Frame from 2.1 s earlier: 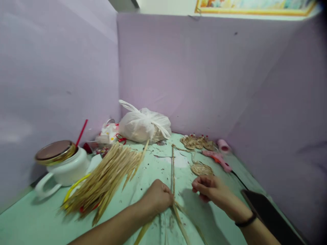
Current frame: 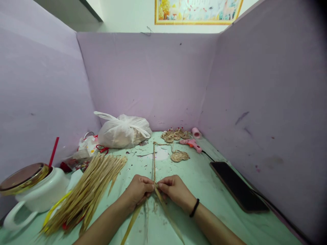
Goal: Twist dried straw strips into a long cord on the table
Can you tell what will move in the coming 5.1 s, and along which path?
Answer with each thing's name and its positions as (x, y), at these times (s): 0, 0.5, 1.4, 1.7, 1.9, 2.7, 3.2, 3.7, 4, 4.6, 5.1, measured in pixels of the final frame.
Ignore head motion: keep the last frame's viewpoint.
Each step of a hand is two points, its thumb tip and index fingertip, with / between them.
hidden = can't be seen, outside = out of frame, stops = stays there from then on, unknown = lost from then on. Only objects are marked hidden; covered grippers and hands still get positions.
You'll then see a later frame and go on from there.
left hand: (158, 186)/(154, 191) (158, 187)/(155, 192) (151, 192)/(151, 196) (153, 188)/(153, 191) (153, 189)/(153, 192) (153, 196)/(152, 204) (154, 181)/(152, 188) (156, 192)/(153, 195) (155, 193)/(154, 196) (156, 191)/(155, 194) (151, 198)/(152, 205)
right hand: (158, 186)/(158, 192) (160, 189)/(160, 194) (165, 200)/(158, 205) (160, 186)/(156, 185) (155, 187)/(157, 190) (156, 190)/(156, 190) (156, 184)/(159, 189) (162, 191)/(160, 193) (161, 196)/(160, 200) (159, 188)/(160, 192) (160, 194)/(161, 196)

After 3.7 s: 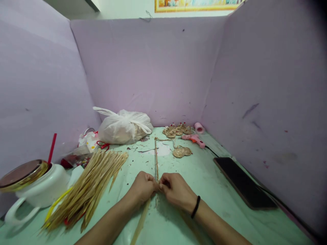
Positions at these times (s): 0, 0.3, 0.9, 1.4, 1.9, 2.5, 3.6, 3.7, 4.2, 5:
left hand: (157, 188)/(154, 191) (157, 189)/(156, 192) (158, 188)/(157, 190) (152, 194)/(154, 201) (163, 199)/(162, 205) (156, 191)/(155, 193) (156, 191)/(154, 193) (156, 192)/(153, 193) (153, 194)/(151, 203) (156, 187)/(157, 190)
right hand: (163, 187)/(161, 189) (163, 192)/(162, 196) (160, 184)/(161, 188) (162, 190)/(163, 192) (159, 188)/(161, 188) (161, 189)/(160, 191) (157, 181)/(159, 186) (156, 185)/(158, 189) (158, 191)/(160, 191) (156, 190)/(159, 190)

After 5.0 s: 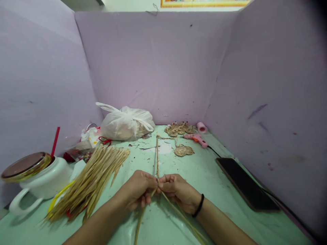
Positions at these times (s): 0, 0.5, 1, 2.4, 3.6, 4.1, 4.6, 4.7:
left hand: (158, 184)/(159, 187) (160, 190)/(158, 195) (158, 191)/(153, 193) (163, 214)/(163, 212) (158, 195)/(155, 197) (158, 192)/(155, 195) (155, 196)/(155, 199) (154, 196)/(153, 202)
right hand: (158, 187)/(160, 187) (164, 189)/(161, 190) (164, 197)/(163, 204) (161, 190)/(163, 190) (165, 192)/(165, 196) (161, 191)/(165, 199) (161, 193)/(163, 197) (162, 193)/(163, 196)

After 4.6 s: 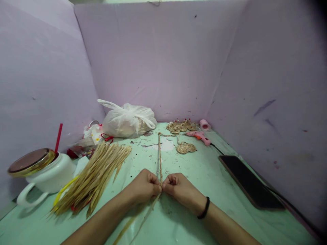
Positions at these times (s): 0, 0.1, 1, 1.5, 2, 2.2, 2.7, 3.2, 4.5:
braided straw cord: (161, 171) (161, 171) (159, 171) (160, 172) (161, 171) (160, 171) (159, 171) (157, 176) (157, 176)
left hand: (157, 192)/(157, 195) (156, 192)/(155, 198) (165, 190)/(162, 195) (159, 194)/(156, 195) (160, 189)/(155, 190) (160, 190)/(158, 191) (156, 193)/(156, 195) (122, 155)/(124, 157) (113, 155)/(115, 156)
right hand: (163, 189)/(165, 193) (164, 189)/(165, 193) (158, 190)/(162, 189) (166, 194)/(166, 199) (163, 200)/(161, 207) (161, 199)/(165, 205) (161, 191)/(163, 193) (156, 191)/(163, 193) (156, 191)/(162, 194)

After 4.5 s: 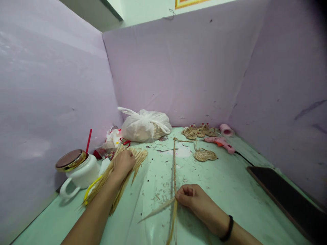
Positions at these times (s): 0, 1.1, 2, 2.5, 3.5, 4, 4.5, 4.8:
dried straw strip: hidden hidden (148, 214) (147, 214) (173, 225) hidden hidden hidden
left hand: (131, 158)/(133, 159) (133, 157)/(134, 159) (165, 201)/(166, 204) (172, 199)/(166, 204) (186, 202)/(174, 199) (185, 197)/(176, 201) (183, 198)/(174, 199) (181, 199)/(176, 201)

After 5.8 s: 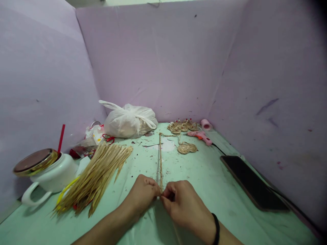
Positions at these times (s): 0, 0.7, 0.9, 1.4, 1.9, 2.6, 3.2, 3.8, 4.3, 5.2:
left hand: (158, 194)/(157, 197) (160, 193)/(160, 194) (160, 195)/(160, 195) (160, 196)/(159, 196) (160, 197)/(163, 201) (164, 218)/(163, 216) (163, 196)/(157, 202) (158, 198)/(158, 201) (159, 199)/(160, 204) (159, 185)/(154, 188)
right hand: (164, 198)/(164, 204) (162, 196)/(167, 197) (161, 202)/(170, 205) (166, 207)/(172, 207) (162, 193)/(165, 199) (156, 191)/(160, 195) (161, 196)/(163, 199) (162, 209)/(161, 218) (161, 194)/(165, 199) (158, 193)/(163, 198)

